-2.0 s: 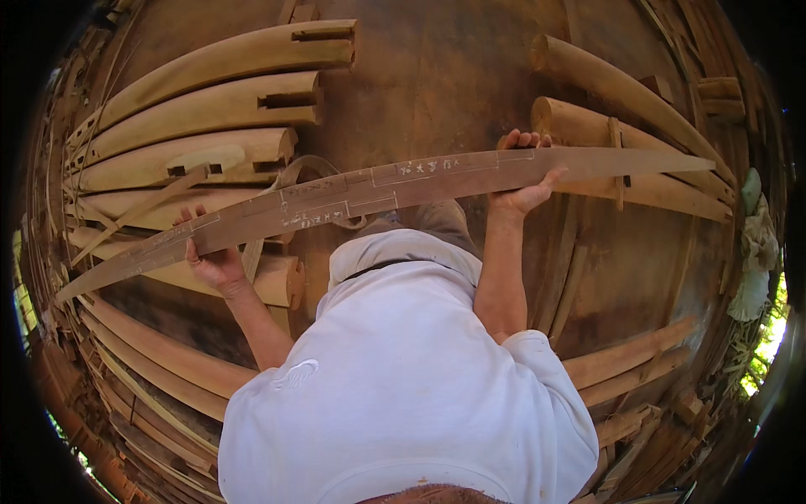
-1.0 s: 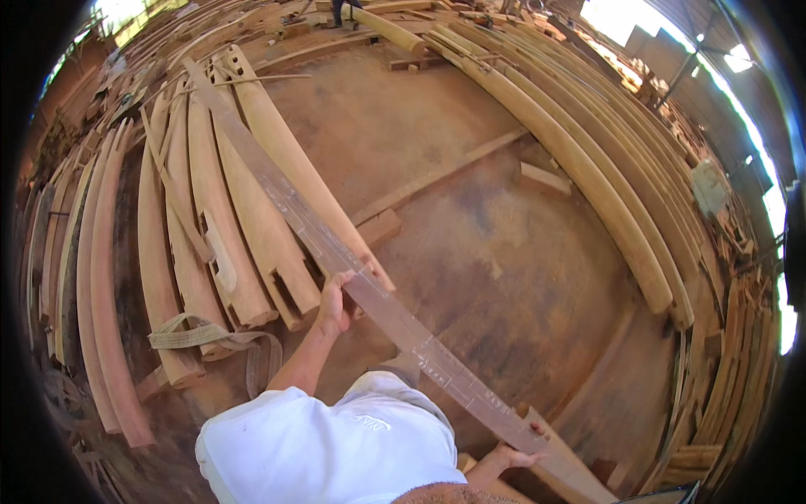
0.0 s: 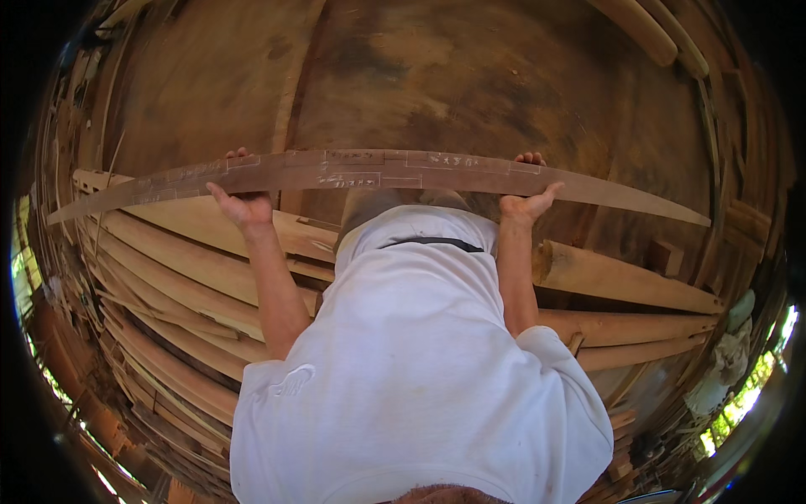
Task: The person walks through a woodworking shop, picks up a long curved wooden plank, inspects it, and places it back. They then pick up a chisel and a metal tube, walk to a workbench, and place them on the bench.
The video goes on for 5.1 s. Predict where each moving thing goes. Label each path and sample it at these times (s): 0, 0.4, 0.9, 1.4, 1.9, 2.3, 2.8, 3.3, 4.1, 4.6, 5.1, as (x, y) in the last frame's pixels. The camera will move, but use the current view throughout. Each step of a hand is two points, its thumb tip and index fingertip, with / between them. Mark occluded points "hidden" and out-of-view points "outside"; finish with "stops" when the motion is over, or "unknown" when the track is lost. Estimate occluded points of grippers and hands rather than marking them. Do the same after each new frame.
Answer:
long curved wooden plank with chalk markings: (371, 169) (323, 135) (314, 131) (317, 131) (320, 134) (317, 136) (322, 137) (338, 135) (329, 136) stops
left hand: (209, 183)/(224, 156) (193, 173)/(213, 136) (188, 175)/(206, 136) (188, 176)/(205, 137) (185, 174)/(208, 141) (184, 178)/(206, 143) (185, 178)/(208, 146) (178, 178)/(205, 147) (180, 185)/(209, 149) (179, 178)/(208, 152) (179, 175)/(208, 152)
right hand: (564, 187)/(541, 159) (544, 147)/(517, 123) (536, 135)/(504, 111) (534, 133)/(505, 110) (533, 135)/(502, 112) (531, 134)/(500, 112) (529, 134)/(498, 114) (527, 136)/(497, 115) (523, 130)/(497, 115) stops

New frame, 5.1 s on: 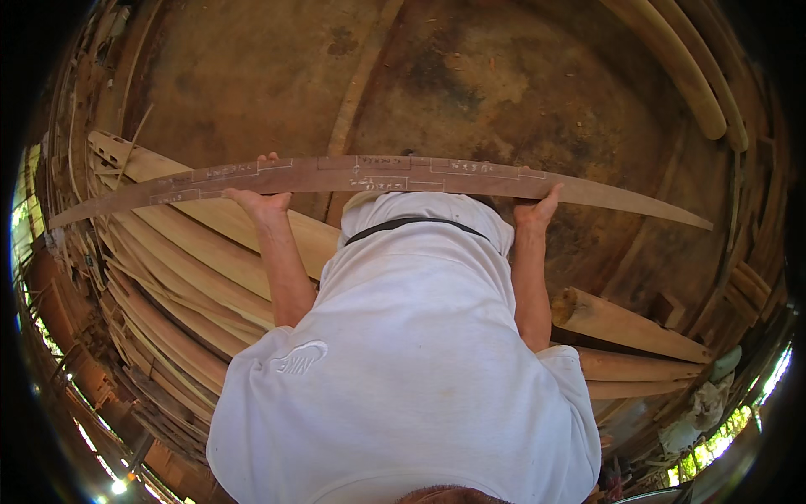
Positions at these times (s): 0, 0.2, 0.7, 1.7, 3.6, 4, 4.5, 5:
long curved wooden plank with chalk markings: (378, 174) (379, 174) (384, 173) (382, 173) (456, 154) (435, 135) (409, 142) (413, 139)
left hand: (219, 185)/(250, 162) (221, 189)/(251, 161) (222, 189)/(251, 160) (222, 188)/(252, 161) (266, 116)/(298, 113) (234, 124)/(278, 106) (214, 155)/(250, 125) (208, 148)/(240, 130)
right hand: (563, 186)/(541, 172) (563, 188)/(541, 174) (558, 185)/(539, 176) (556, 183)/(538, 177) (517, 166)/(508, 169) (504, 164)/(509, 162) (532, 166)/(545, 153) (548, 175)/(561, 167)

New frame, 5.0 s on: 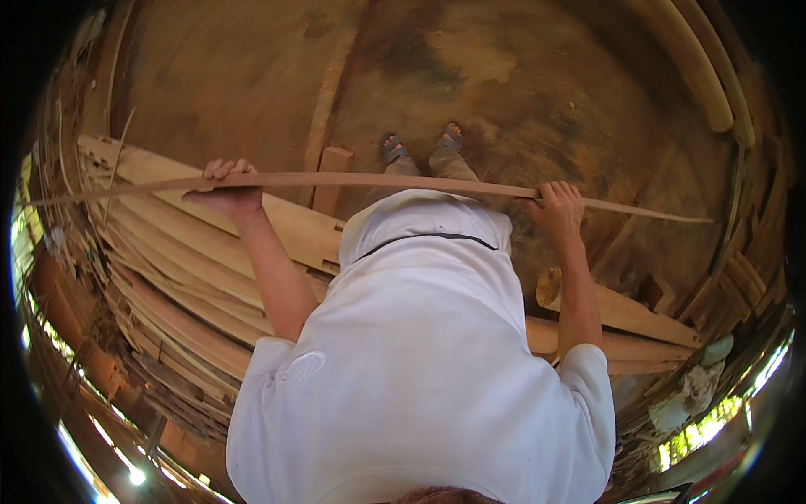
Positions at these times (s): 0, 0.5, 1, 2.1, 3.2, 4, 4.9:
long curved wooden plank with chalk markings: (378, 180) (344, 157) (342, 160) (347, 160) (352, 159) (340, 142) (343, 153)
left hand: (183, 197)/(208, 180) (191, 138)/(206, 157) (203, 138)/(204, 143) (200, 137)/(196, 131) (200, 130)/(197, 132) (187, 126)/(204, 142) (188, 133)/(204, 146)
right hand: (528, 200)/(542, 194) (544, 185)/(548, 169) (536, 184)/(537, 159) (536, 185)/(539, 158) (536, 185)/(542, 159) (526, 178)/(540, 163) (527, 189)/(530, 167)

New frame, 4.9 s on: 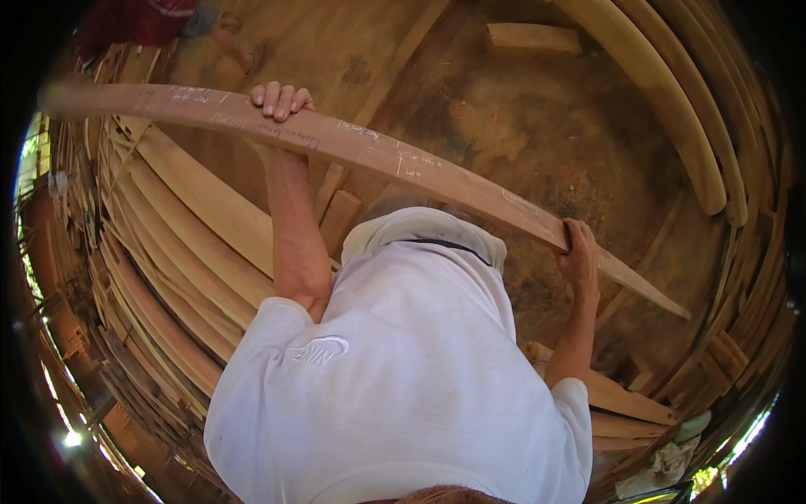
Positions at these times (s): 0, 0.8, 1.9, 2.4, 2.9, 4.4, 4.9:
long curved wooden plank with chalk markings: (401, 161) (349, 133) (253, 49) (204, 32) (198, 7) outside outside
left hand: (245, 88)/(257, 107) (234, 103)/(248, 98) (217, 48)/(233, 42) (163, 44)/(181, 38) (148, 22)/(162, 18) outside outside
right hand: (558, 242)/(565, 219) (502, 211)/(505, 209) (420, 85)/(439, 89) (312, 25)/(330, 24) (265, 1)/outside outside outside

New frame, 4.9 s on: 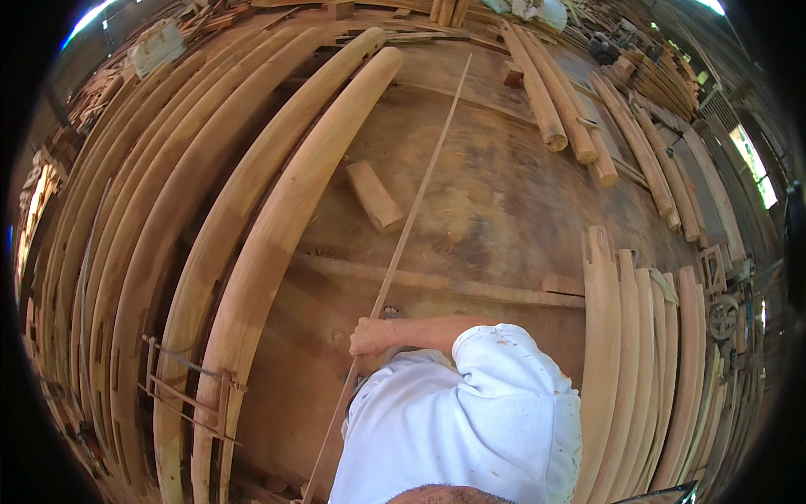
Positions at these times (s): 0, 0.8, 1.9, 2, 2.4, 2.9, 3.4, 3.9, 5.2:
long curved wooden plank with chalk markings: (356, 365) (353, 256) (306, 220) (308, 213) (304, 187) (281, 214) (268, 196) (280, 215) (514, 117)
left hand: (278, 480)/(288, 479) (240, 376)/(250, 379) (242, 261)/(252, 258) (243, 246)/(258, 237) (253, 205)/(261, 203) (261, 222)/(272, 213) (253, 199)/(267, 201) (276, 210)/(276, 222) (327, 150)/(327, 157)
right hand: (370, 353)/(366, 352) (377, 228)/(374, 225) (394, 166)/(387, 166) (401, 164)/(395, 165) (394, 145)/(383, 146) (386, 153)/(381, 156) (360, 151)/(357, 153) (358, 167)/(357, 169) (423, 224)/(424, 227)

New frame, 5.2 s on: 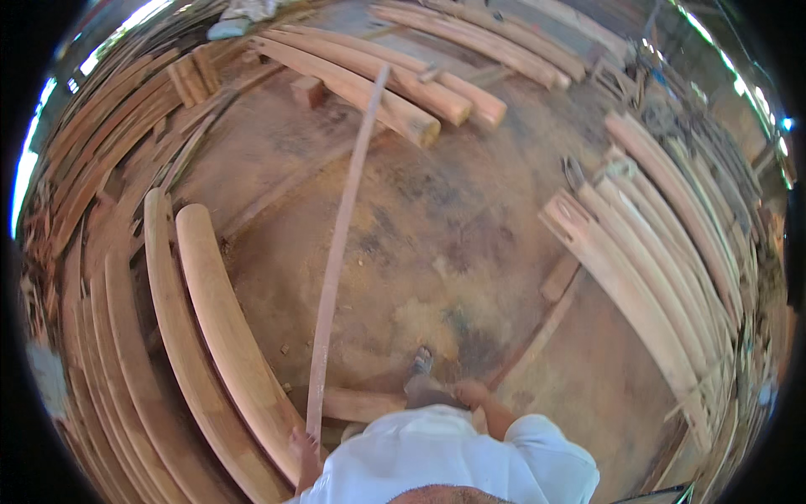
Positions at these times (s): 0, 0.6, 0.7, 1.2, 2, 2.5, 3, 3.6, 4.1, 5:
dark metal chisel: (428, 72) (428, 72) (428, 72) (428, 72) (428, 72) (428, 72) (428, 72) (428, 72) (428, 72) (546, 98)
left hand: (298, 424)/(305, 425) (364, 287)/(364, 295) (367, 281)/(366, 289) (395, 180)/(392, 189) (478, 128)/(477, 134) (478, 97)/(478, 104) (518, 137)/(516, 141) (531, 93)/(533, 96) (537, 81)/(540, 82) (552, 83)/(549, 86)
right hand: (456, 388)/(457, 386) (483, 312)/(484, 312) (482, 316)/(482, 317) (505, 230)/(504, 232) (551, 181)/(549, 185) (551, 123)/(551, 126) (522, 80)/(522, 82) (455, 71)/(453, 74) (425, 80)/(420, 81) (534, 73)/(534, 80)

